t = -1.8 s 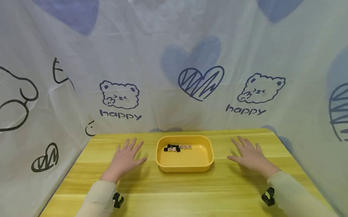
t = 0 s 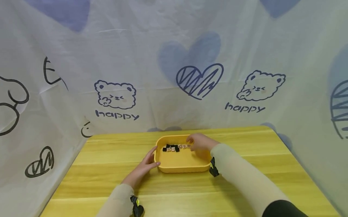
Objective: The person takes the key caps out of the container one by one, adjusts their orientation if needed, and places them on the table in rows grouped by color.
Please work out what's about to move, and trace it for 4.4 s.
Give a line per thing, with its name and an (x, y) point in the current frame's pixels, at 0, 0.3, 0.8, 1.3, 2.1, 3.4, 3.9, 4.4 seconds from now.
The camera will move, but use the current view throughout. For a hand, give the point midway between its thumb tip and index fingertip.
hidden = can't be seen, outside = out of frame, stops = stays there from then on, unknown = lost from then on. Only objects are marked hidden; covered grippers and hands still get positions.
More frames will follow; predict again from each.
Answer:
pink keycap: (189, 146) (189, 147) (190, 150) (193, 151) (194, 156) (173, 179) (167, 183) (165, 184)
right hand: (187, 143) (188, 147) (189, 150) (191, 149) (191, 156) (174, 178) (167, 181) (165, 182)

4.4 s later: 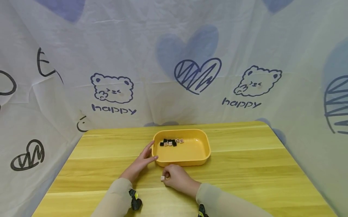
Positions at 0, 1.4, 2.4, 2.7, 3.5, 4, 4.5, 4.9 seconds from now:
pink keycap: (170, 143) (170, 143) (170, 144) (170, 145) (172, 150) (173, 149) (169, 152) (169, 162)
right hand: (163, 176) (173, 151) (169, 143) (169, 144) (171, 149) (172, 148) (167, 151) (167, 161)

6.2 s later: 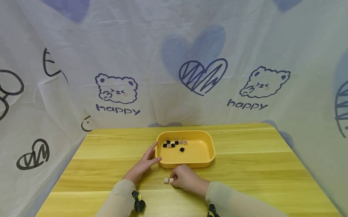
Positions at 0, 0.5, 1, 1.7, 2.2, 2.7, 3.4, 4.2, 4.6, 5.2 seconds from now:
pink keycap: (185, 142) (185, 142) (185, 142) (185, 142) (185, 142) (185, 142) (184, 143) (189, 147) (191, 147) (189, 152)
right hand: (170, 179) (170, 179) (169, 179) (172, 177) (177, 158) (183, 140) (182, 143) (187, 148) (190, 145) (187, 151)

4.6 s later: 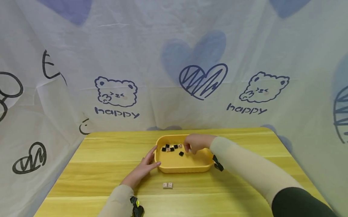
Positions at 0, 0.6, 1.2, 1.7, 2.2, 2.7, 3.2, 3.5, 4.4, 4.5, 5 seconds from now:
pink keycap: (190, 151) (189, 156) (183, 169) (178, 184) (175, 186) stops
right hand: (189, 149) (186, 155) (180, 167) (176, 182) (174, 184) (174, 183) (174, 183) (174, 183) (174, 183) (174, 183) (174, 170)

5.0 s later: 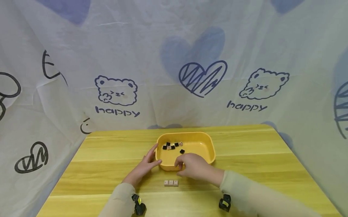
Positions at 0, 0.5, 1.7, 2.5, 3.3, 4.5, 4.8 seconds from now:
pink keycap: (181, 144) (181, 144) (184, 147) (193, 154) (193, 162) (181, 183) (181, 183)
right hand: (175, 168) (177, 148) (184, 148) (193, 153) (189, 161) (180, 181) (180, 182)

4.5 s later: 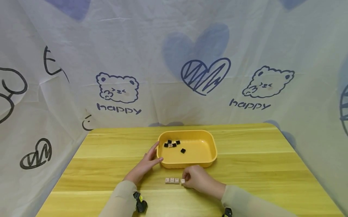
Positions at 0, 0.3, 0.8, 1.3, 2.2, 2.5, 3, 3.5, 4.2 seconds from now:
right hand: (182, 180) (181, 180) (181, 179) (181, 179) (181, 179) (181, 178) (180, 167) (173, 152) (170, 147)

